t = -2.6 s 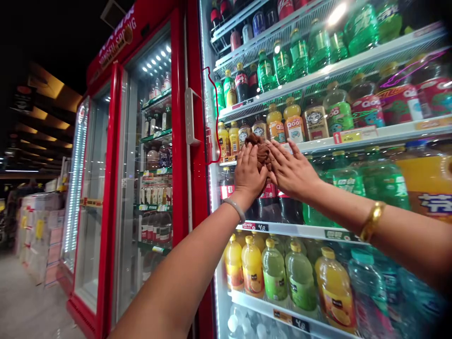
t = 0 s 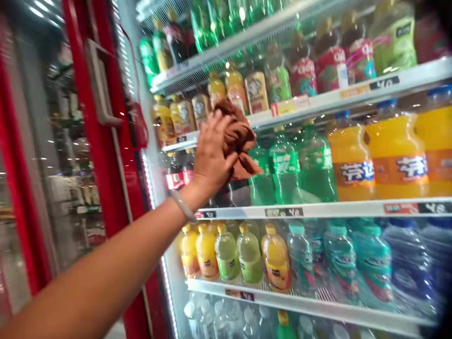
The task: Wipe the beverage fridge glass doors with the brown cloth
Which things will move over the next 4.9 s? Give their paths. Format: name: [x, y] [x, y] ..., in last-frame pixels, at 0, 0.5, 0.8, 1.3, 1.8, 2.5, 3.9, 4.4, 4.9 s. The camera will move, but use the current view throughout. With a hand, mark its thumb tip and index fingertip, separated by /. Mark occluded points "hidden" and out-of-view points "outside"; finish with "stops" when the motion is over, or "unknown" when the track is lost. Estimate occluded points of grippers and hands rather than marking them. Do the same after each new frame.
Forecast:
brown cloth: [235, 139] [237, 144] [227, 137] [243, 137] [246, 141] [303, 105] [369, 87] [370, 52] [446, 23]
left hand: [233, 151]/[230, 119] [236, 152]/[232, 121] [228, 148]/[227, 118] [220, 133]/[218, 103] [230, 134]/[229, 110] [270, 102]/[266, 69] [337, 89]/[343, 47] [345, 95]/[352, 50] [351, 101]/[355, 59]

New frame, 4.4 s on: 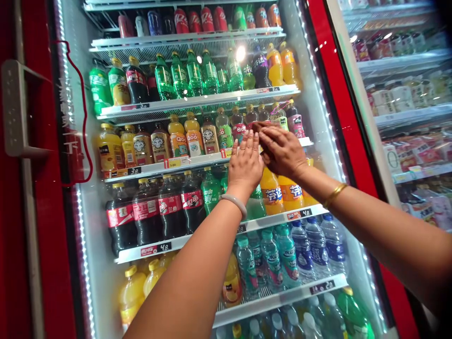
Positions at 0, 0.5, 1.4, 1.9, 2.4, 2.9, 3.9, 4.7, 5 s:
brown cloth: [267, 138] [290, 134] [322, 151] [339, 166] [340, 181] [310, 188] [295, 181] [268, 186] [237, 203]
left hand: [259, 156]/[260, 135] [263, 159]/[262, 139] [295, 171]/[298, 152] [300, 174]/[303, 154] [303, 180]/[304, 160] [299, 191]/[300, 172] [266, 195]/[267, 174] [243, 205]/[243, 183] [226, 207]/[226, 184]
right hand: [268, 155]/[264, 135] [287, 153]/[287, 132] [310, 164]/[310, 146] [327, 170]/[334, 152] [324, 187]/[331, 170] [310, 195]/[312, 179] [284, 199]/[284, 184] [260, 208]/[259, 195] [238, 222]/[233, 209]

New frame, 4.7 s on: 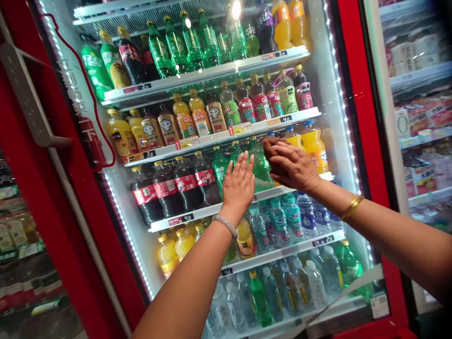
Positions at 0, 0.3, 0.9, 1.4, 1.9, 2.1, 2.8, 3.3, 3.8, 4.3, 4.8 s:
brown cloth: [275, 157] [247, 176] [253, 162] [233, 182] [207, 194] [204, 170] [176, 209] [159, 200] [138, 200] [153, 227] [174, 240]
left hand: [252, 176]/[251, 157] [237, 179]/[235, 159] [216, 187]/[215, 168] [209, 192]/[207, 172] [195, 194]/[192, 175] [195, 196]/[189, 177] [167, 205]/[155, 189] [147, 217]/[136, 200] [132, 237]/[125, 219] [159, 258]/[144, 244] [172, 253]/[157, 241]
right hand: [268, 178]/[266, 166] [249, 191]/[244, 180] [242, 182]/[241, 169] [226, 199]/[222, 187] [214, 198]/[206, 191] [202, 193]/[196, 182] [184, 215]/[171, 211] [167, 217]/[155, 212] [145, 220]/[131, 213] [162, 244]/[143, 243] [180, 250]/[168, 246]

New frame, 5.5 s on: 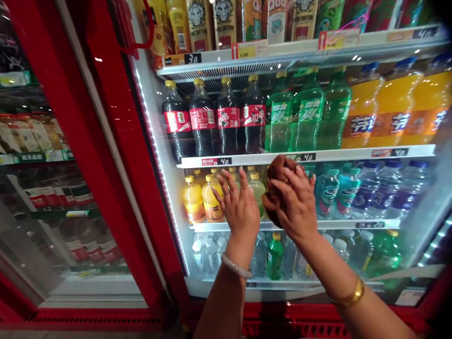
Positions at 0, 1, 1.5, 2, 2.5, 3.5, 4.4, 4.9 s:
brown cloth: [279, 186] [350, 186] [369, 182] [380, 186] [395, 190] [390, 197] [433, 201] [443, 212]
left hand: [249, 191]/[241, 171] [265, 190]/[254, 172] [297, 196]/[288, 174] [313, 199]/[308, 176] [323, 206]/[331, 183] [357, 212]/[355, 185] [390, 231]/[392, 203] [383, 236]/[399, 207]
right hand: [275, 199]/[271, 185] [339, 198]/[338, 177] [350, 191]/[356, 173] [359, 190]/[376, 173] [372, 190]/[400, 173] [375, 204]/[390, 184] [427, 197]/[451, 182] [433, 209]/outside

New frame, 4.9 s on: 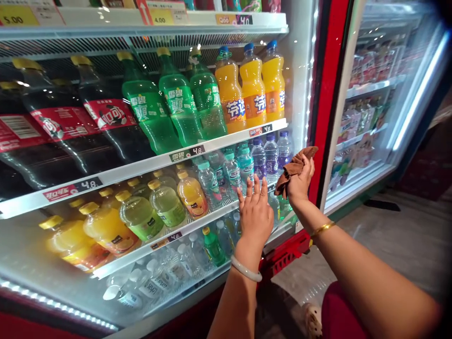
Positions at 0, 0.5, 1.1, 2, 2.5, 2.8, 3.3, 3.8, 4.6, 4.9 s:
brown cloth: [293, 169] [296, 175] [298, 176] [282, 187] [263, 194] [249, 205] [225, 208] [220, 218] [208, 210] [215, 210]
left hand: [263, 204]/[265, 178] [289, 184]/[302, 164] [294, 187]/[298, 178] [281, 200]/[286, 194] [259, 208]/[266, 197] [243, 216]/[251, 204] [222, 224]/[229, 207] [214, 234]/[222, 217] [208, 228]/[213, 210] [213, 223]/[221, 205]

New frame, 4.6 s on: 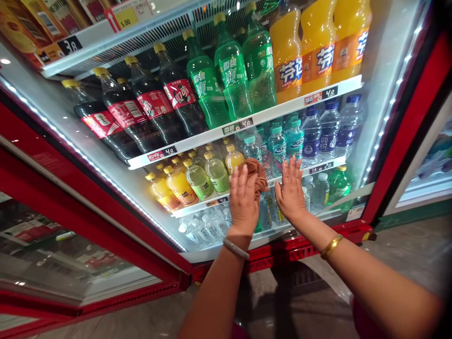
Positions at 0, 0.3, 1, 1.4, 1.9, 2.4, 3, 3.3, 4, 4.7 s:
brown cloth: [254, 178] [261, 178] [273, 189] [253, 186] [246, 203] [239, 200] [234, 204] [220, 202] [227, 208] [212, 213]
left hand: [253, 193]/[259, 178] [258, 189]/[267, 174] [266, 196]/[275, 187] [249, 198]/[258, 187] [245, 207]/[250, 199] [243, 209]/[246, 200] [237, 212]/[238, 204] [228, 209]/[224, 201] [231, 215]/[229, 206] [215, 218]/[211, 209]
right hand: [279, 184]/[287, 162] [279, 183]/[287, 162] [277, 185]/[285, 165] [256, 202]/[249, 189] [253, 202]/[251, 183] [253, 204]/[250, 184] [250, 208]/[249, 187] [247, 208]/[249, 187] [241, 207]/[249, 186] [239, 208]/[245, 186]

